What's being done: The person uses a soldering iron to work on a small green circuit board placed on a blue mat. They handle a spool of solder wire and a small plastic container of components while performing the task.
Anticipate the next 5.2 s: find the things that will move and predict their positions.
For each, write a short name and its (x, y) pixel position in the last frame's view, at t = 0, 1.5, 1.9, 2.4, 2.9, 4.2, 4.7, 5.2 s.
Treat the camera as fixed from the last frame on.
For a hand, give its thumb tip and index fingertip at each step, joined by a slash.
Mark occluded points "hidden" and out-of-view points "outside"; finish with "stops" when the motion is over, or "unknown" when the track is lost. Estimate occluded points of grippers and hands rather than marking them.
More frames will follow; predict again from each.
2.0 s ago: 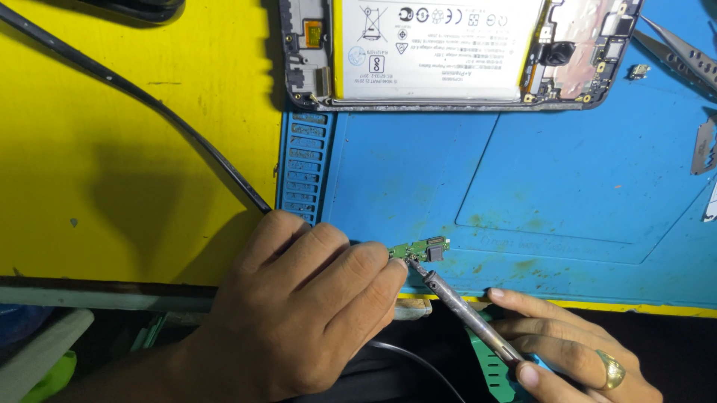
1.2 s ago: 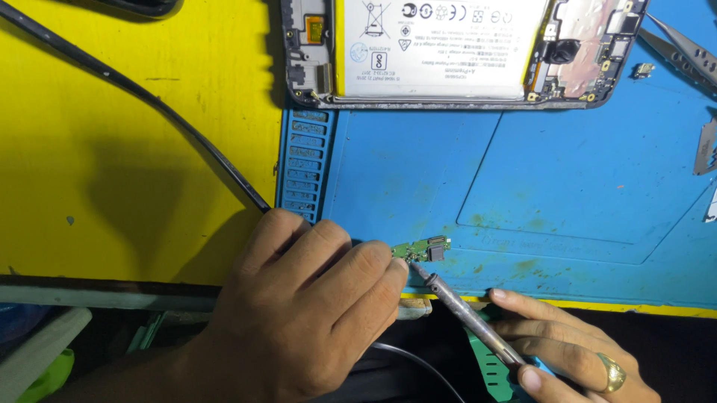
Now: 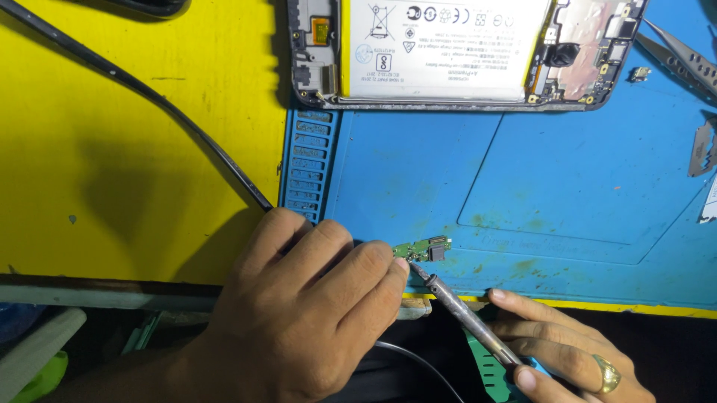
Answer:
soldering iron with blue handle: (484, 334) (485, 333) (485, 335) (545, 317) (545, 312) (551, 315) (548, 315) (488, 339)
left hand: (408, 255)/(389, 271) (405, 261)/(388, 271) (404, 262)/(388, 272) (397, 257)/(388, 272) (386, 266)/(381, 257) (358, 249)/(369, 264) (370, 256)/(366, 273) (369, 240)/(343, 311)
right hand: (515, 363)/(502, 354) (516, 362)/(504, 352) (518, 369)/(507, 355) (578, 354)/(549, 337) (588, 348)/(548, 335) (592, 349)/(545, 332) (568, 362)/(551, 340) (520, 374)/(520, 368)

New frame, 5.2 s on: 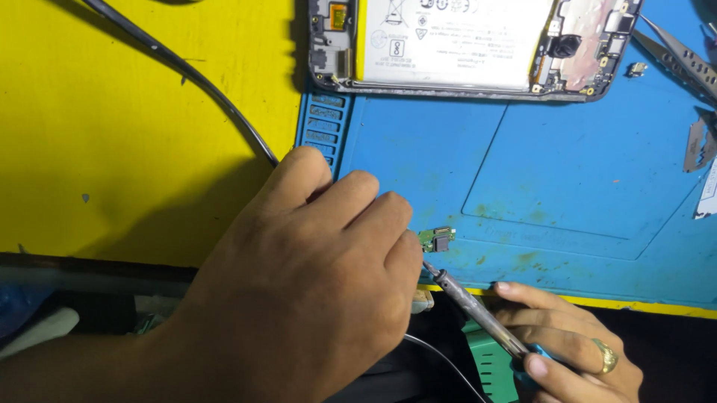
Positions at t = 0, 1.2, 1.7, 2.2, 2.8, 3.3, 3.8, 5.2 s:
left hand: (383, 219)/(355, 288) (384, 223)/(362, 296) (392, 222)/(363, 296) (396, 220)/(363, 294) (389, 221)/(360, 295) (391, 223)/(365, 304) (387, 224)/(360, 314) (383, 235)/(371, 307)
right hand: (525, 361)/(526, 354) (522, 355)/(520, 350) (512, 342)/(508, 336) (512, 353)/(517, 346) (514, 354)/(518, 342) (514, 351)/(517, 343) (523, 353)/(517, 341) (522, 354)/(520, 339)

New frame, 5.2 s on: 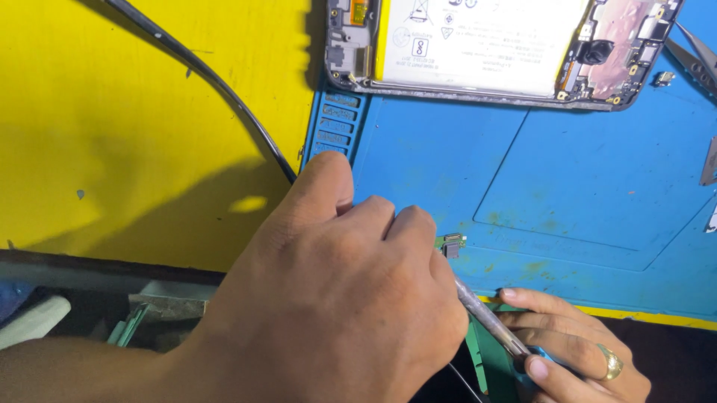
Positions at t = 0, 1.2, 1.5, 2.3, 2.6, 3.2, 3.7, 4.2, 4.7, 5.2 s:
soldering iron with blue handle: (500, 330) (542, 334) (553, 331) (573, 332) (597, 368) (539, 231) (628, 378) outside outside outside
small green circuit board: (448, 245) (443, 250) (444, 249) (444, 210) (426, 251) (424, 255) (426, 252) (433, 245) hidden hidden
left hand: (398, 245)/(384, 319) (390, 237)/(378, 305) (375, 246)/(397, 278) (396, 303)/(473, 240) (400, 287)/(473, 256) (401, 325)/(469, 262) (422, 329)/(461, 266) (468, 323)/(516, 256) outside outside
right hand: (531, 366)/(531, 352) (593, 385)/(544, 349) (590, 391)/(548, 371) (603, 396)/(592, 354) outside/(630, 391) (564, 248)/(521, 253) outside/(648, 384) outside outside/(713, 374) outside

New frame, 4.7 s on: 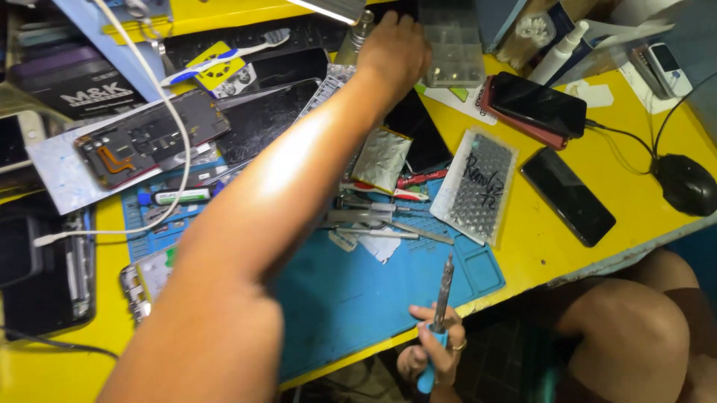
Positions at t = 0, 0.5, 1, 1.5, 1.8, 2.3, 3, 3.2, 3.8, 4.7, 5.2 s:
soldering iron with blue handle: (438, 320) (442, 319) (316, 335) (226, 380) (209, 380) (211, 361) (244, 328) (252, 324) (290, 382) (301, 389) (300, 388)
white spool of solder wire: (407, 59) (450, 56) (178, 374) outside outside (85, 397) (103, 365) stops
short piece of solder wire: hidden hidden hidden hidden hidden outside (193, 372) (198, 373) hidden hidden hidden
left hand: (411, 69)/(415, 58) (420, 73)/(446, 47) (252, 364)/(214, 330) outside outside (140, 390)/(92, 359) (169, 377)/(180, 371) (182, 374)/(176, 373) (178, 353)/(173, 374) (182, 353)/(182, 375) (185, 355)/(188, 374)
right hand: (422, 356)/(421, 333) (429, 342)/(428, 329) (279, 363)/(291, 366) outside outside outside/(183, 399) (222, 375)/(213, 377) (228, 373)/(223, 375) (300, 382)/(297, 384) (309, 381)/(313, 395) (310, 381)/(310, 392)

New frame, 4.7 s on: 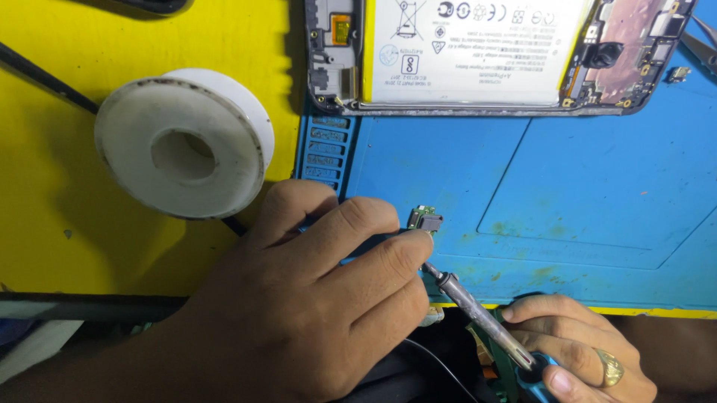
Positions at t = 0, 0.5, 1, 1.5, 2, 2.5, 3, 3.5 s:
soldering iron with blue handle: (504, 339) (503, 337) (502, 338) (508, 340) (511, 340) (512, 340) (510, 338) (596, 387)
small green circuit board: (423, 224) (421, 223) (422, 223) (420, 224) (420, 223) (421, 223) (422, 225) (428, 272)
left hand: (425, 271)/(395, 297) (426, 274)/(400, 294) (420, 278)/(401, 294) (431, 269)/(388, 296) (428, 275)/(397, 292) (429, 272)/(396, 291) (417, 282)/(390, 303) (350, 359)/(299, 393)
right hand: (547, 357)/(528, 364) (548, 357)/(528, 361) (544, 351)/(529, 362) (546, 350)/(518, 362) (544, 346)/(513, 354) (547, 347)/(516, 354) (548, 348)/(524, 360) outside

